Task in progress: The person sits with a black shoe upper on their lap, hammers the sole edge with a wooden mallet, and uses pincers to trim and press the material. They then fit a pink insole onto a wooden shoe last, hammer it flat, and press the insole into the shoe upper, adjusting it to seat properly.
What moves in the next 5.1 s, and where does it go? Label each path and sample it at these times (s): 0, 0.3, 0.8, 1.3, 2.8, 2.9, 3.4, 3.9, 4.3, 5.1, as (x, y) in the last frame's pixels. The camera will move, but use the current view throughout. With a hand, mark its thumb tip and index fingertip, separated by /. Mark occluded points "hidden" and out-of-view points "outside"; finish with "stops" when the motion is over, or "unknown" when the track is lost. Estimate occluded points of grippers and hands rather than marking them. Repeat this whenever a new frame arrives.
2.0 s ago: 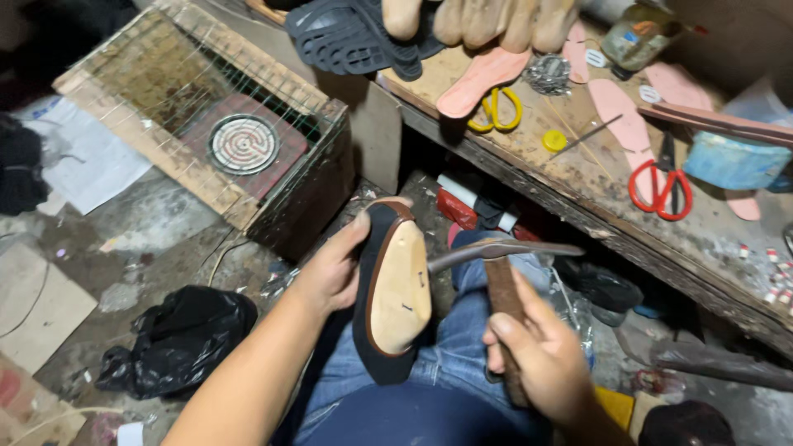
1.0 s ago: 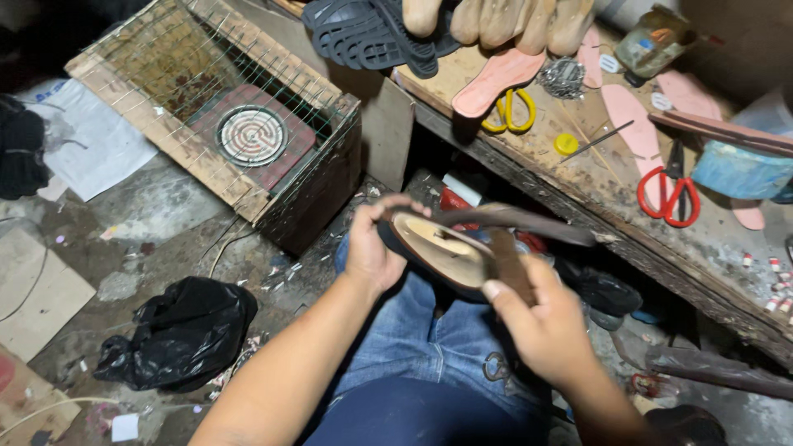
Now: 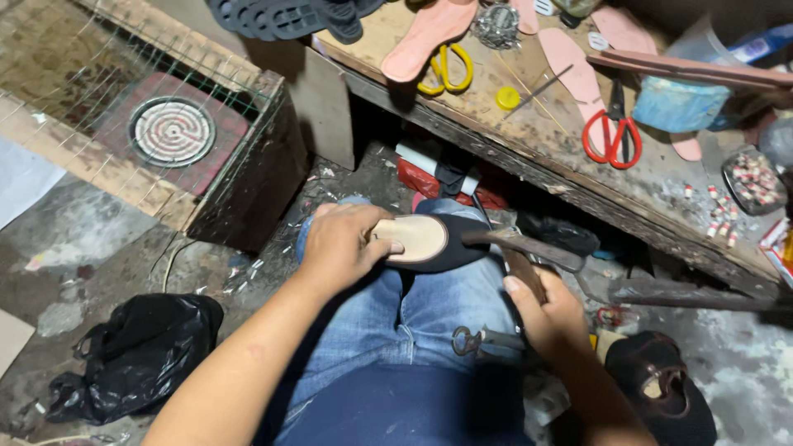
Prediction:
black shoe upper on wooden last: (415, 242) (424, 236) (431, 241) (426, 225) (432, 229) (432, 227) (430, 229) (424, 202) (433, 241) (425, 272)
wooden-handled cobbler's hammer: (525, 266) (508, 269) (493, 219) (510, 262) (542, 246) (543, 259) (538, 257) (515, 249) (566, 250) (514, 259)
left hand: (400, 249)/(392, 224) (414, 244)/(399, 224) (421, 252)/(406, 231) (421, 221)/(393, 209) (428, 238)/(405, 225) (429, 237)/(406, 225) (427, 236)/(405, 225) (426, 173)/(391, 182) (428, 263)/(399, 229) (414, 294)/(426, 243)
right hand: (512, 285)/(519, 270) (494, 279)/(497, 260) (489, 241)/(502, 237) (494, 273)/(496, 258) (530, 260)/(552, 257) (532, 268)/(531, 248) (524, 268)/(525, 261) (498, 251)/(506, 242) (556, 264)/(553, 250) (516, 286)/(519, 250)

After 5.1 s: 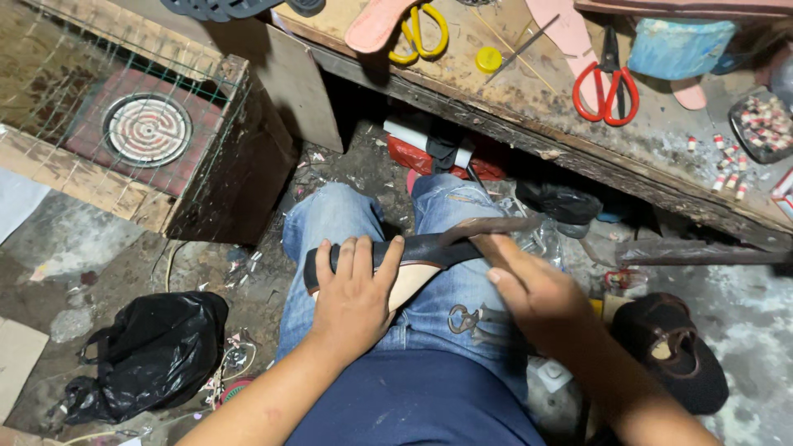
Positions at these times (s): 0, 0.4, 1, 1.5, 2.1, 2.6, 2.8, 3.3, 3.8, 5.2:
black shoe upper on wooden last: (399, 266) (405, 263) (406, 243) (393, 237) (394, 221) (398, 224) (397, 226) (389, 227) (393, 218) (307, 219)
wooden-handled cobbler's hammer: (493, 248) (568, 266) (530, 244) (476, 247) (473, 268) (491, 237) (483, 225) (453, 196) (490, 238) hidden
left hand: (390, 290)/(396, 236) (392, 306)/(397, 239) (395, 285)/(397, 213) (379, 270)/(385, 209) (388, 229)/(389, 215) (389, 240)/(390, 203) (391, 249)/(388, 201) (390, 251)/(383, 199) (391, 229)/(381, 203) (319, 236)/(271, 195)
right hand: (495, 278)/(498, 237) (565, 265)/(565, 226) (517, 279)/(539, 228) (470, 278)/(477, 241) (466, 291)/(470, 266) (479, 260)/(496, 216) (475, 253)/(489, 207) (460, 238)/(463, 189) (483, 272)/(487, 243) outside

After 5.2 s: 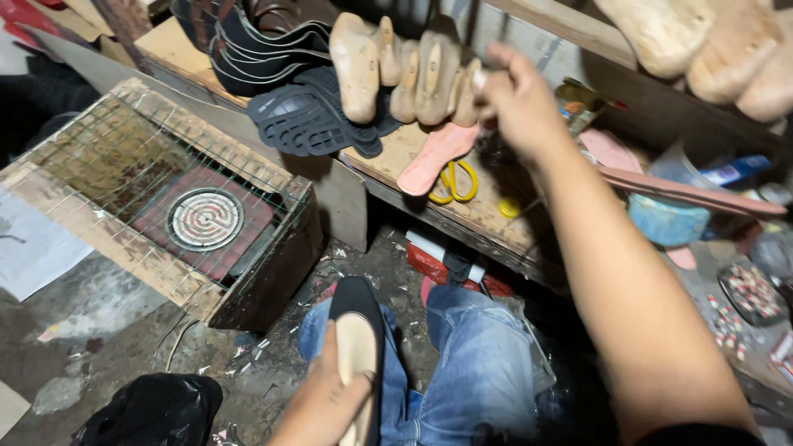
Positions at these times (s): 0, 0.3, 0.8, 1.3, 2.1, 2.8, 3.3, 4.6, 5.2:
black shoe upper on wooden last: (356, 353) (348, 329) (333, 355) (348, 357) (348, 357) (348, 357) (348, 357) (410, 423) (419, 375)
black strap with brown edges: hidden hidden (371, 152) (334, 323) (356, 353) (351, 353) (346, 333) (393, 444) (408, 390)
left hand: (365, 374)/(325, 323) (363, 359)/(320, 307) (340, 326)/(333, 291) (333, 312)/(329, 301) (353, 355)/(347, 331) (296, 309)/(306, 316) (297, 347)/(302, 358) (355, 421)/(404, 397) (408, 397)/(402, 326)
right hand: (480, 80)/(488, 49) outside (415, 251)/(416, 239) (399, 358)/(394, 318) (370, 374)/(385, 333) (391, 397)/(399, 399) (398, 356)/(393, 367) (419, 409)/(405, 393) (418, 423)/(402, 415)

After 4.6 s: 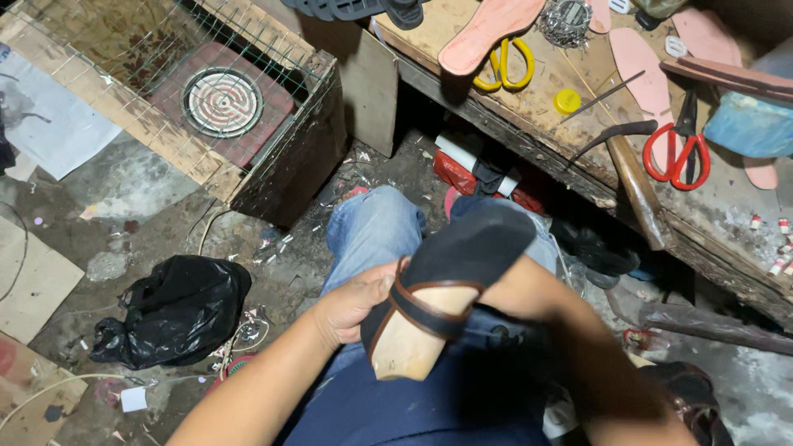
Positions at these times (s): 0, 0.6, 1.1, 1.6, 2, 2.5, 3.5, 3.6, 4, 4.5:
black shoe upper on wooden last: (444, 287) (457, 242) (436, 240) (430, 233) (431, 235) (436, 236) (442, 238) (442, 237) (447, 236) (448, 233)
black strap with brown edges: (421, 312) (440, 264) (440, 268) (437, 258) (439, 257) (441, 259) (440, 257) stops
left hand: (383, 282)/(436, 272) (439, 272)/(439, 196) (440, 267)/(434, 245) (429, 260)/(420, 245) (428, 259)/(421, 247) (431, 258)/(424, 245) (432, 264)/(427, 253) (430, 261)/(426, 252) (429, 255)/(425, 248) (433, 250)/(430, 241)
right hand: (451, 283)/(437, 268) (446, 303)/(429, 296) (443, 217)/(439, 209) (446, 215)/(440, 205) (452, 224)/(441, 213) (460, 229)/(441, 221) stops

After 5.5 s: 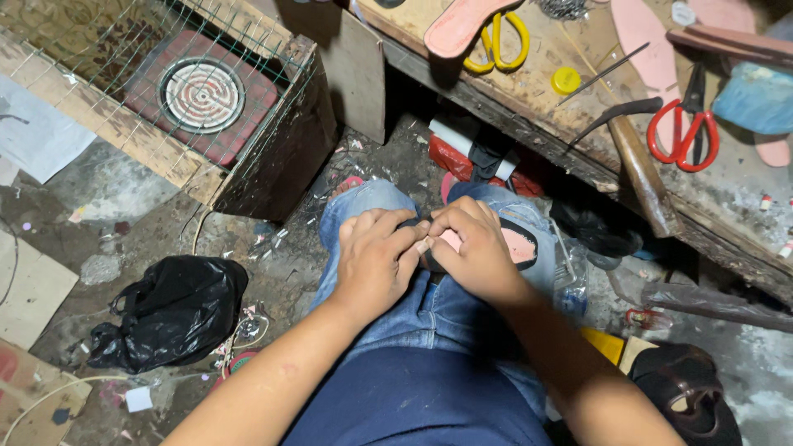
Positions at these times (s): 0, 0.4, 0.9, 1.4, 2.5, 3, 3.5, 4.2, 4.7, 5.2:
black shoe upper on wooden last: (446, 244) (443, 242) (440, 247) (439, 242) (439, 244) (460, 272) (477, 251) (332, 269) (350, 281) (371, 291)
wooden-handled cobbler's hammer: (634, 161) (629, 156) (505, 262) (469, 282) (566, 299) (658, 201) (695, 165) (666, 170) stops
black strap with brown edges: (428, 254) (422, 250) (425, 254) (419, 240) (422, 248) (438, 271) (407, 284) (333, 314) hidden hidden
metal pincers with grey handles: hidden hidden (513, 341) (513, 341) (513, 341) (513, 341) (513, 341) (472, 336) (421, 319) (423, 337)
left hand: (425, 244)/(425, 226) (411, 242)/(414, 224) (431, 272)/(417, 221) (425, 269)/(413, 222) (422, 267)/(400, 208) (439, 317)/(446, 248) (476, 278)/(477, 228) (271, 208)/(362, 195) (308, 242)/(385, 235) (365, 293)/(400, 271)
right hand: (431, 243)/(434, 230) (624, 191)/(655, 162) (514, 304)/(525, 256) (478, 316)/(486, 271) (507, 322)/(513, 284) (633, 239)/(673, 200) (662, 211)/(696, 180) (468, 377)/(469, 337) (410, 357)/(374, 318) (420, 381)/(374, 350)

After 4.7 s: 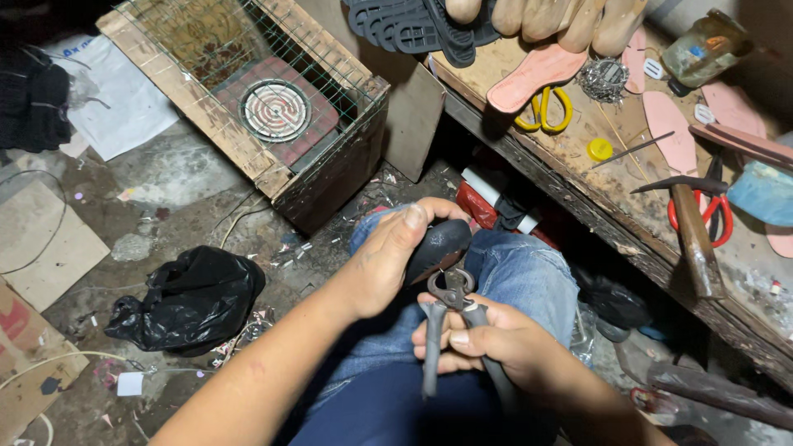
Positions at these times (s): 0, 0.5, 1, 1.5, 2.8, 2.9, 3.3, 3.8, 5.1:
black shoe upper on wooden last: (434, 251) (450, 261) (439, 268) (418, 258) (408, 261) (408, 261) (401, 259) (402, 259) (404, 243)
metal pincers with grey handles: (456, 322) (459, 336) (458, 341) (445, 334) (442, 334) (442, 334) (432, 329) (430, 324) (430, 285)
left hand: (418, 209)/(461, 224) (453, 256)/(472, 253) (449, 270)/(464, 258) (421, 251)/(437, 235) (407, 258)/(432, 240) (406, 258)/(431, 240) (401, 255)/(418, 236) (400, 256)/(419, 238) (400, 217)/(427, 214)
right hand: (458, 337)/(424, 305) (473, 349)/(424, 329) (470, 350)/(423, 341) (444, 333)/(411, 326) (449, 340)/(402, 323) (448, 337)/(404, 326) (423, 333)/(401, 333) (415, 334)/(401, 335) (412, 311)/(422, 315)

